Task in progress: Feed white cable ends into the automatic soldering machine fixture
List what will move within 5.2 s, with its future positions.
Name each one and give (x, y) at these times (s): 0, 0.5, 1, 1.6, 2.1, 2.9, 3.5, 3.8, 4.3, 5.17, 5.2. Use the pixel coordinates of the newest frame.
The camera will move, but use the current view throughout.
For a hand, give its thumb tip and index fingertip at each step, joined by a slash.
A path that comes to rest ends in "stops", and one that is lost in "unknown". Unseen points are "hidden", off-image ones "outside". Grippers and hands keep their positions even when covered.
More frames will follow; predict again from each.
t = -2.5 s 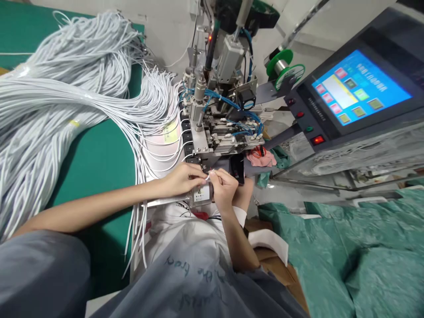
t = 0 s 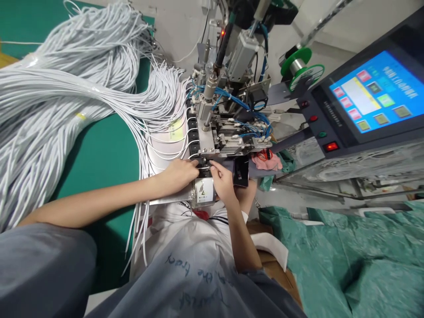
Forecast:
white cable: (201, 169) (201, 167) (196, 157) (193, 142) stops
white cable: hidden hidden (145, 214) (208, 180) (210, 171) (208, 172) (210, 169) (208, 167) stops
left hand: (189, 172)/(189, 176) (188, 170)/(188, 172) (186, 158)/(187, 160) (210, 179)/(214, 177) (207, 172)/(213, 176) (205, 172)/(202, 176) (204, 172)/(207, 174) (197, 169)/(199, 171) (197, 170)/(206, 168) (194, 171)/(199, 170) (193, 171)/(196, 172)
right hand: (213, 167)/(209, 163) (223, 174)/(214, 173) (146, 214)/(147, 219) (209, 181)/(209, 181) (212, 170)/(209, 170) (213, 170)/(208, 176) (214, 167)/(209, 174) (216, 166)/(212, 167) (212, 166)/(211, 169) stops

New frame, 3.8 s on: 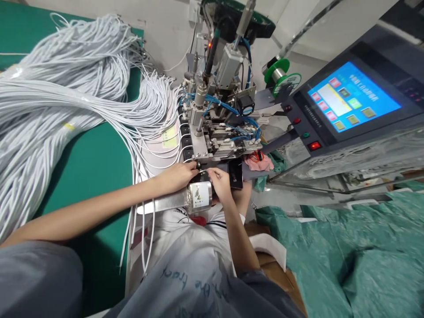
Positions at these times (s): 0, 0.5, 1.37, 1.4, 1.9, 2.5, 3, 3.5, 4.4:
white cable: (201, 170) (201, 171) (200, 172) (199, 172) (190, 161) (186, 149) stops
white cable: hidden hidden hidden hidden (155, 212) (202, 188) (217, 187) (217, 189) (209, 193)
left hand: (191, 173)/(193, 175) (192, 174)/(201, 172) (189, 175)/(194, 174) (187, 176)/(190, 176) (180, 165)/(184, 163) (210, 203)/(212, 195) (202, 183)/(211, 179) (199, 188)/(211, 185) (206, 193)/(203, 199)
right hand: (210, 170)/(206, 171) (206, 169)/(205, 173) (204, 168)/(206, 175) (204, 168)/(206, 175) (167, 212)/(169, 218) (203, 199)/(203, 194) (233, 191)/(233, 185) (227, 189)/(223, 188) (212, 194)/(209, 197)

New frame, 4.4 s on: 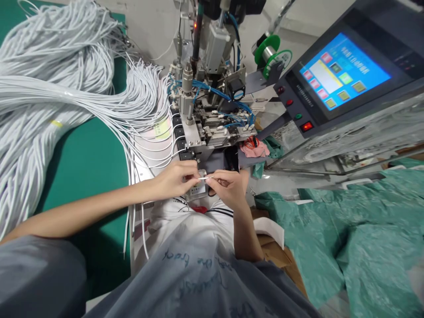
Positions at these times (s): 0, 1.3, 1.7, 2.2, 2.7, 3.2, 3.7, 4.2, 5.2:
white cable: (203, 178) (198, 160) (197, 160) (197, 159) (197, 160) (196, 159) (186, 156) (180, 150) (180, 150)
white cable: hidden hidden hidden hidden hidden hidden hidden (159, 205) (203, 178)
left hand: (201, 178)/(198, 184) (189, 164)/(191, 165) (186, 164)/(196, 159) (186, 165)/(197, 161) (187, 164)/(198, 161) (187, 165)/(196, 160) (175, 159)/(178, 162) (203, 185)/(207, 182) (201, 180)/(205, 184)
right hand: (206, 179)/(204, 183) (208, 161)/(204, 161) (201, 158)/(201, 161) (201, 157)/(201, 162) (201, 157)/(200, 161) (198, 156)/(201, 162) (204, 166)/(202, 172) (164, 209)/(158, 214) (207, 175)/(204, 176)

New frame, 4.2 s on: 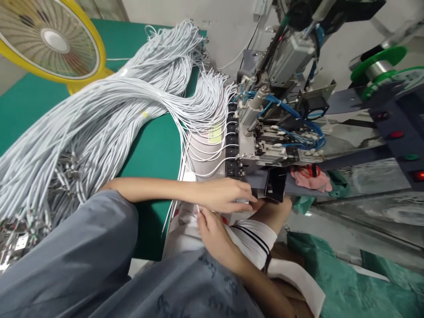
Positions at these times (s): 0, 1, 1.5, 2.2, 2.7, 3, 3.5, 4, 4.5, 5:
white cable: (198, 207) (276, 210) (271, 210) (261, 193) (249, 177) (249, 176) (249, 175) (249, 174) (243, 175) (231, 163)
left hand: (251, 207)/(254, 204) (251, 201)/(253, 206) (250, 199)/(250, 205) (244, 190)/(244, 190) (231, 176)/(239, 176) (231, 175)/(243, 175) (231, 175)/(243, 175) (232, 176)/(242, 175) (222, 173)/(222, 175) (221, 161)/(223, 162)
right hand: (202, 213)/(195, 215) (258, 198)/(253, 197) (258, 196)/(251, 202) (256, 186)/(250, 194) (248, 174)/(245, 176) (247, 175)/(246, 177) (246, 175)/(245, 178) (246, 174)/(246, 176) (254, 173)/(252, 179) (171, 208)/(172, 220)

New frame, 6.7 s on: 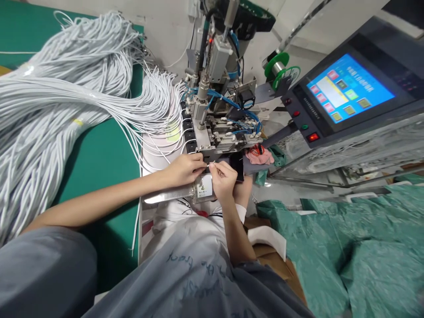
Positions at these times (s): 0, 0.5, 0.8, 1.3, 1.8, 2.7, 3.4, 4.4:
white cable: (208, 164) (207, 168) (206, 163) (206, 163) (206, 163) (200, 165) (194, 154) (190, 140)
white cable: (135, 233) (135, 233) (135, 233) (135, 233) (135, 233) (135, 233) (150, 205) (211, 168)
left hand: (203, 167)/(205, 169) (204, 170)/(206, 173) (196, 166)/(199, 167) (195, 166)/(205, 165) (197, 167)/(205, 164) (187, 167)/(186, 171) (192, 160)/(188, 162) (209, 169)/(212, 173)
right hand: (212, 165)/(208, 169) (210, 163)/(207, 169) (214, 163)/(211, 164) (209, 162)/(208, 165) (208, 163)/(209, 167) (216, 158)/(216, 166) (150, 208)/(153, 220) (213, 168)/(211, 170)

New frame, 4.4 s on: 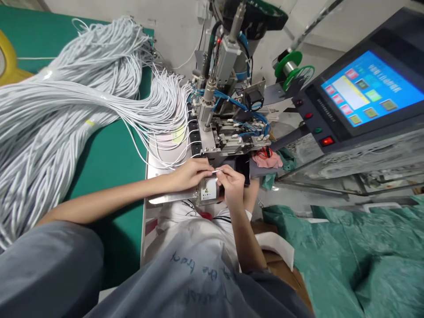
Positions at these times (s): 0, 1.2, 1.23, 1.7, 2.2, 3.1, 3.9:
white cable: (215, 171) (211, 169) (211, 169) (210, 166) (211, 166) (210, 167) (206, 170)
left hand: (213, 172)/(216, 176) (208, 172)/(209, 175) (206, 172)/(208, 174) (203, 168)/(205, 170) (201, 170)/(208, 169) (199, 170)/(204, 168) (193, 172)/(192, 175)
right hand: (217, 171)/(215, 173) (214, 166)/(211, 169) (215, 166)/(211, 168) (214, 166)/(213, 167) (213, 166)/(213, 168) (212, 163)/(214, 169) (221, 160)/(222, 169)

